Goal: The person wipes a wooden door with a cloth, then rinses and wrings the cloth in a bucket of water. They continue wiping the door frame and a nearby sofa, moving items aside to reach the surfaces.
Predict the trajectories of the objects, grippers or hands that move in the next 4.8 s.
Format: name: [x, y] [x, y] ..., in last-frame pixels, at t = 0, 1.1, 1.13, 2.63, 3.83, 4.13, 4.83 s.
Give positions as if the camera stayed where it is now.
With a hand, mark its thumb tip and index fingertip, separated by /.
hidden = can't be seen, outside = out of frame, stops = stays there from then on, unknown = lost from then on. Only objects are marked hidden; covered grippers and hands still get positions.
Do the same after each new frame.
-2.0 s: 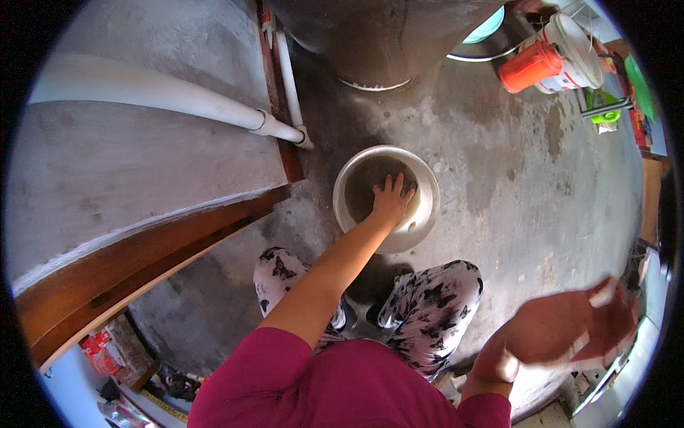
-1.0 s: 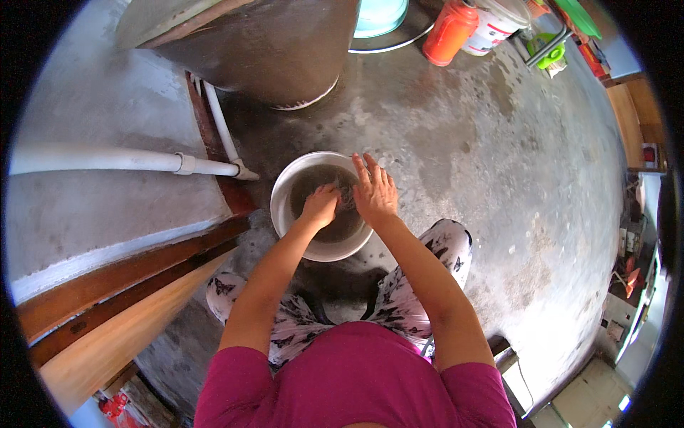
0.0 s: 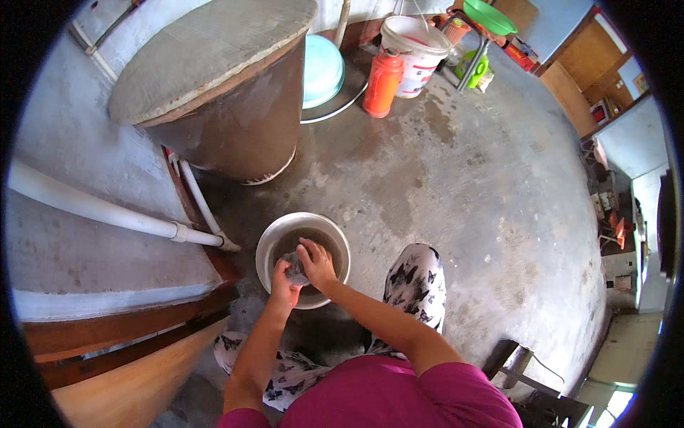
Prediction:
gray cloth: [295, 270] [306, 259] [303, 261] hidden [305, 259] [301, 257] [291, 251]
left hand: [289, 259]/[295, 254] [308, 261]/[304, 259] [308, 263]/[302, 260] [301, 259]/[298, 252] [283, 253]/[284, 251] stops
right hand: [298, 250]/[301, 239] [311, 243]/[318, 242] [311, 242]/[317, 241] [317, 265]/[317, 258] [319, 251]/[324, 239] [316, 270]/[315, 261] [278, 256]/[292, 258]

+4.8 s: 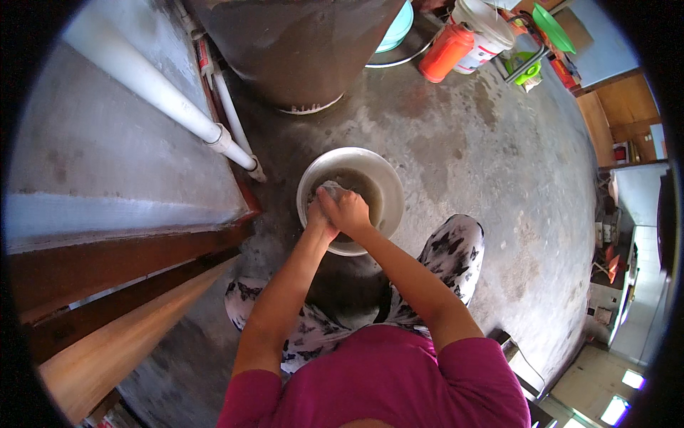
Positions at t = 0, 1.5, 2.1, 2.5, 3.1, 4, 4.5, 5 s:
gray cloth: [329, 192] [338, 205] [342, 213] [347, 208] [335, 208] [333, 203] [349, 197] [347, 194]
left hand: [321, 189]/[335, 187] [324, 193]/[338, 193] [329, 194]/[324, 194] [327, 190]/[341, 197] [332, 199]/[331, 191] [332, 195]/[329, 184] stops
right hand: [319, 194]/[329, 199] [332, 186]/[340, 186] [348, 214]/[348, 202] [340, 203]/[343, 193] [346, 213]/[339, 199] [353, 196]/[345, 177] [369, 204]/[361, 180] [378, 186]/[363, 174]

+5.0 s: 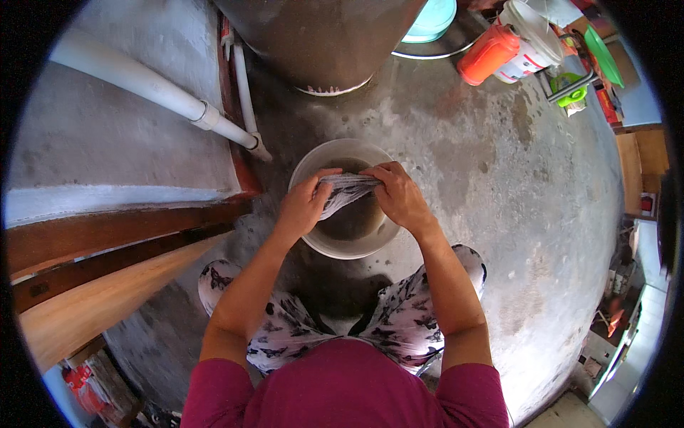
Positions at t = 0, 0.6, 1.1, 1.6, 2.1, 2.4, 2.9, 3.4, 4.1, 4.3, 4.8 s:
gray cloth: [345, 190] [347, 188] [347, 182] [349, 195] [353, 215] [350, 204] [353, 208] [343, 187] [345, 201] [349, 204] [351, 211]
left hand: [329, 185]/[336, 173] [348, 201]/[340, 180] [337, 208]/[330, 191] [341, 216]/[339, 213] [342, 231]/[337, 209] [341, 215]/[343, 201] [341, 217]/[349, 201] [325, 184]/[324, 176] [336, 188]/[352, 195] [339, 189]/[361, 200] [364, 203]/[367, 211]
right hand: [382, 188]/[368, 172] [365, 192]/[364, 180] [376, 177]/[377, 162] [378, 168]/[376, 158] [389, 154]/[386, 147] [391, 153]/[388, 147] [365, 212]/[355, 177] [360, 204]/[359, 182] [368, 173]/[346, 181] [363, 173]/[342, 169] [336, 181]/[336, 179]

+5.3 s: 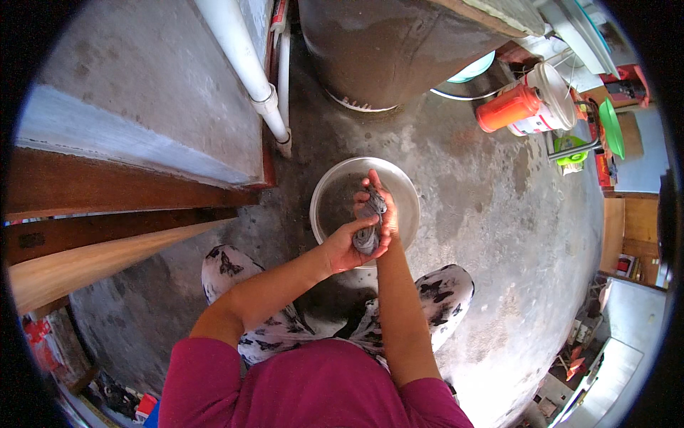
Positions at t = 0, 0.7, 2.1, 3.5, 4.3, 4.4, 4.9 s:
gray cloth: [369, 223] [367, 215] [355, 209] [388, 231] [370, 218] [379, 209] [391, 202]
left hand: [374, 212]/[385, 224] [368, 208]/[376, 222] [359, 212]/[364, 224] [398, 233]/[394, 252] [393, 230]/[386, 229] [397, 227]/[387, 218] [384, 202]/[386, 209]
right hand: [381, 186]/[370, 172] [403, 182]/[375, 179] [361, 187]/[356, 169] [392, 180]/[367, 171] [368, 177]/[362, 189] [372, 176]/[366, 185] [406, 182]/[391, 174]

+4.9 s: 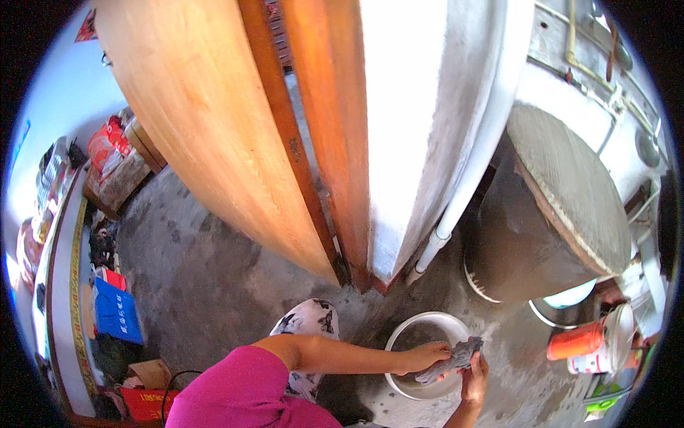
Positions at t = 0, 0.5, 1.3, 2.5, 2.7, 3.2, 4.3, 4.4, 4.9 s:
gray cloth: [452, 360] [434, 347] [403, 367] [457, 359] [460, 363] [478, 368] [452, 351] [453, 344] [461, 359]
left hand: [449, 355]/[445, 362] [440, 336]/[434, 345] [428, 344]/[430, 353] [442, 366]/[454, 341] [440, 357]/[451, 347] [443, 349]/[450, 339] [453, 349]/[459, 330] [451, 347]/[458, 324] [444, 328]/[447, 325]
right hand: [473, 352]/[466, 342] [456, 341]/[459, 342] [450, 230]/[450, 231] [449, 384]/[465, 370] [473, 387]/[480, 375] [475, 383]/[483, 373] [454, 369]/[483, 339] [439, 362]/[475, 339] [494, 369]/[492, 350]

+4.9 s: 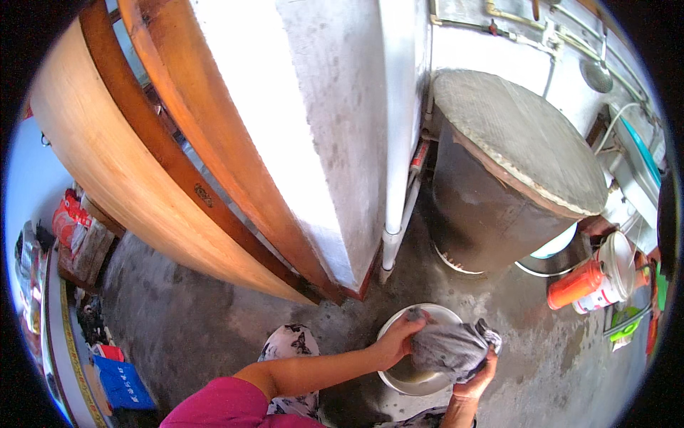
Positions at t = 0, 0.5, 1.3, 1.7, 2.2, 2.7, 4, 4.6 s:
gray cloth: [453, 347] [435, 322] hidden [409, 188] outside [408, 239] [442, 197] [393, 250]
left hand: [425, 322]/[429, 317] [430, 361]/[437, 320] [195, 267]/[193, 263] [275, 279]/[277, 275] [401, 349]/[405, 342] [385, 300]/[389, 301] [370, 297]/[374, 298] [371, 299]/[375, 299]
right hand: [491, 347]/[484, 327] [420, 337]/[427, 320] unknown

